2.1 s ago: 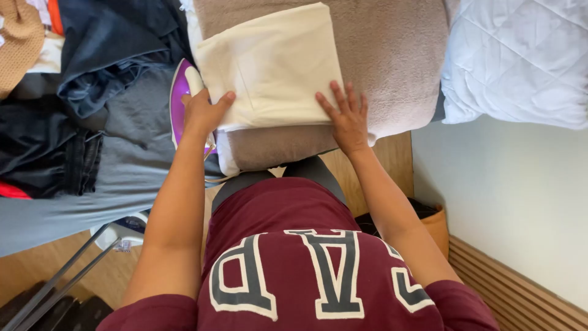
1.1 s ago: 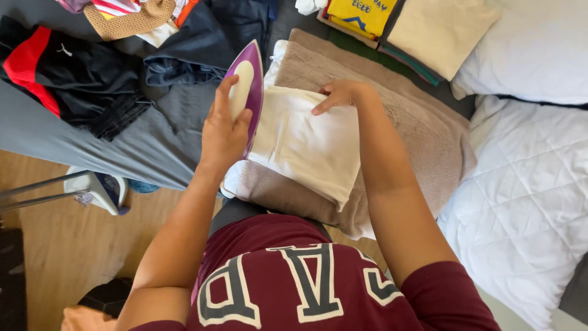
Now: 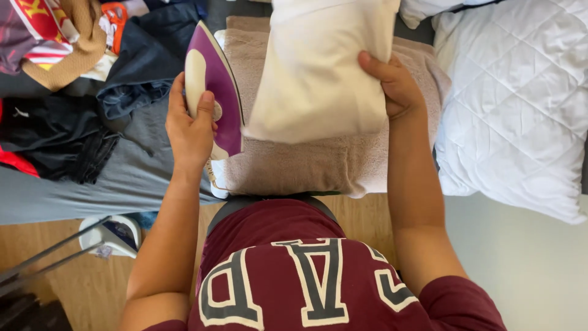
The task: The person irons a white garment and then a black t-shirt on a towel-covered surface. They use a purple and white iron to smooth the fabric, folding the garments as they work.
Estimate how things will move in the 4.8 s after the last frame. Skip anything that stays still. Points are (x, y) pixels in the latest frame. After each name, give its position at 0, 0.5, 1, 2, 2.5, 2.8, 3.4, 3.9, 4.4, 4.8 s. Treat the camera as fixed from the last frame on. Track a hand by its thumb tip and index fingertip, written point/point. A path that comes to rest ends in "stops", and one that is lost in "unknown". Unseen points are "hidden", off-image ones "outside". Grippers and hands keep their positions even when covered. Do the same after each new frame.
purple and white iron: (215, 97) (267, 105) (273, 125) (313, 123) (311, 115) (305, 123) (286, 148) (293, 143) (279, 136) (279, 136)
white pants: (322, 69) (323, 97) (321, 104) (328, 108) (328, 108) (328, 108) (318, 99) (322, 96) (331, 98) (336, 103)
left hand: (208, 96)/(186, 75) (265, 101)/(240, 77) (274, 112)/(262, 97) (321, 129)/(316, 108) (316, 112)/(309, 91) (306, 114)/(298, 96) (288, 173)/(297, 153) (301, 177)/(306, 157) (312, 80)/(304, 62) (325, 89)/(318, 44)
right hand: (366, 58)/(356, 50) (332, 136)/(341, 134) (328, 140)/(333, 145) (332, 158)/(334, 140) (338, 142)/(337, 139) (340, 136)/(337, 138) (351, 94)/(356, 99) (363, 68)/(366, 74) (365, 77)/(370, 72) (366, 104)/(370, 84)

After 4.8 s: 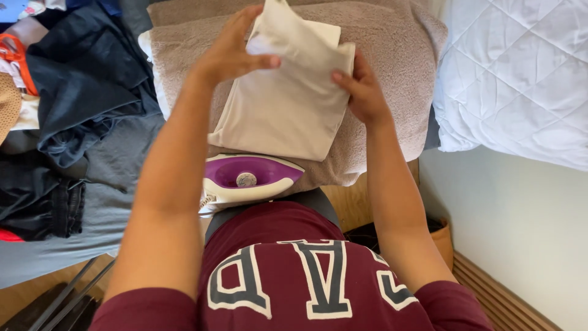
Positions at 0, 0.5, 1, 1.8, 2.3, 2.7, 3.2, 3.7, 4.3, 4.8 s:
white pants: (289, 90) (288, 132) (279, 137) (276, 140) (281, 146) (287, 87) (286, 92) (284, 88) (313, 77) (346, 81)
left hand: (279, 68)/(260, 7) (256, 226)/(270, 205) (244, 249)/(280, 218) (248, 242)/(280, 221) (252, 245)/(282, 218) (264, 76)/(247, 60) (238, 122)/(237, 112) (237, 110)/(235, 105) (262, 96)/(260, 81) (276, 118)/(272, 103)
right hand: (334, 79)/(337, 50) (354, 229)/(315, 215) (294, 100)/(285, 74) (282, 112)/(272, 104) (278, 129)/(269, 118) (353, 96)/(313, 89) (325, 111)/(319, 109) (328, 70)/(331, 72) (346, 73)/(359, 64) (354, 121)/(363, 126)

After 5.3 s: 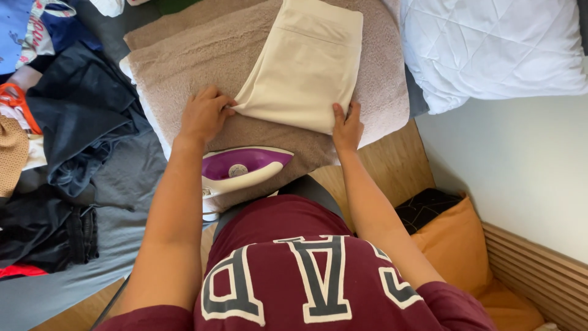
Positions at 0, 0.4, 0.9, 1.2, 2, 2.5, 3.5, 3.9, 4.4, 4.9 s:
purple and white iron: (239, 171) (239, 171) (239, 171) (239, 171) (291, 104) (253, 101) (223, 117) (195, 128) (179, 131) (179, 131)
white pants: (308, 69) (307, 65) (307, 68) (305, 66) (305, 66) (305, 66) (305, 66) (292, 66) (294, 64) (285, 63)
left hand: (235, 111)/(231, 106) (236, 109)/(234, 107) (236, 111)/(228, 111) (244, 131)/(240, 117) (312, 109)/(299, 74) (275, 97)/(274, 69) (223, 101)/(211, 75) (202, 102)/(182, 83) (210, 95)/(213, 97) (332, 53)/(281, 15)
right hand: (335, 102)/(345, 101) (270, 84)/(259, 72) (246, 91)/(256, 66) (265, 109)/(266, 78) (325, 100)/(334, 105) (333, 99)/(342, 99) (332, 85)/(336, 97) (326, 83)/(326, 76) (333, 80)/(332, 82) (300, 99)/(303, 68)

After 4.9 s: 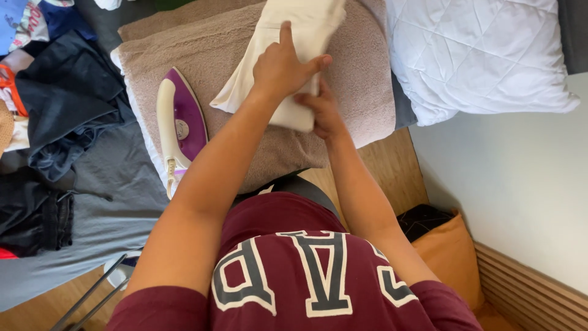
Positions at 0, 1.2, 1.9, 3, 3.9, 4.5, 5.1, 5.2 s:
purple and white iron: (180, 129) (201, 114) (254, 102) (214, 104) (191, 108) stops
white pants: (285, 64) (284, 91) (284, 91) (284, 91) (285, 79) (288, 73) (286, 76) (281, 64)
left hand: (331, 59)/(284, 21) (205, 109)/(186, 77) (259, 84)/(266, 76) (226, 85)/(201, 64) (270, 74)/(254, 61) (263, 85)/(254, 87) (260, 95)/(252, 94) (261, 83)/(246, 62)
right hand: (298, 101)/(302, 73) (336, 98)/(330, 106) (327, 112)/(324, 121) (325, 111)/(322, 116) (311, 104)/(304, 86) (309, 93)/(310, 78) (320, 94)/(324, 85) (319, 81)/(324, 62)

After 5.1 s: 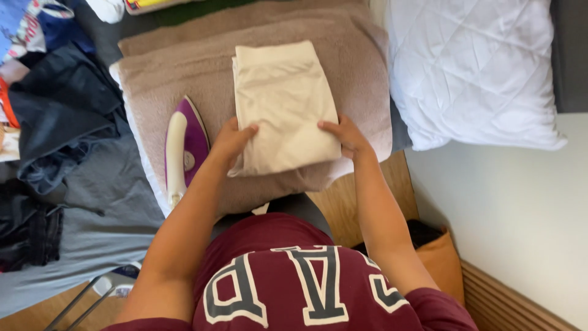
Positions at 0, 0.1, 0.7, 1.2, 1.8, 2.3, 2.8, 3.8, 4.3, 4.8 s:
white pants: (283, 109) (279, 99) outside outside outside outside outside hidden hidden hidden
black t-shirt: (64, 115) (64, 115) (64, 115) (64, 115) (64, 115) (64, 115) (64, 115) (256, 17) (277, 65) (280, 61)
left hand: (256, 126)/(249, 124) (259, 118)/(245, 95) outside outside outside (131, 41)/(133, 32) (104, 109)/(91, 76) outside (130, 18)/outside (159, 29)/outside
right hand: (315, 127)/(319, 118) (315, 117)/(321, 98) outside outside outside (212, 24)/(199, 12) (183, 42)/(171, 43) outside (384, 42)/(391, 46) (270, 91)/(270, 83)

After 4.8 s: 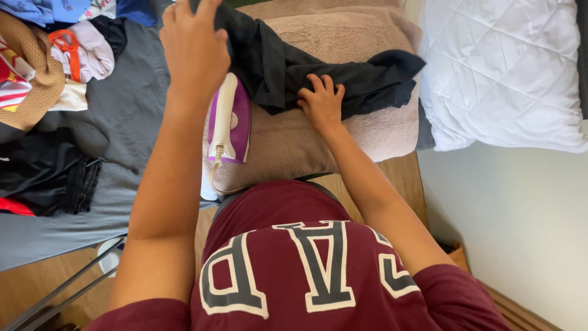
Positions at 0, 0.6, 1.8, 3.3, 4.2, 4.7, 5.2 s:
purple and white iron: (229, 120) (229, 120) (229, 120) (229, 120) (229, 120) (174, 87) (245, 102)
black t-shirt: (308, 74) (312, 63) (346, 62) hidden (304, 88) (302, 86) (310, 91)
left hand: (220, 34)/outside (281, 16)/outside outside unknown
right hand: (301, 101)/(303, 94) (392, 62)/(391, 58) (389, 81)/(387, 75) unknown

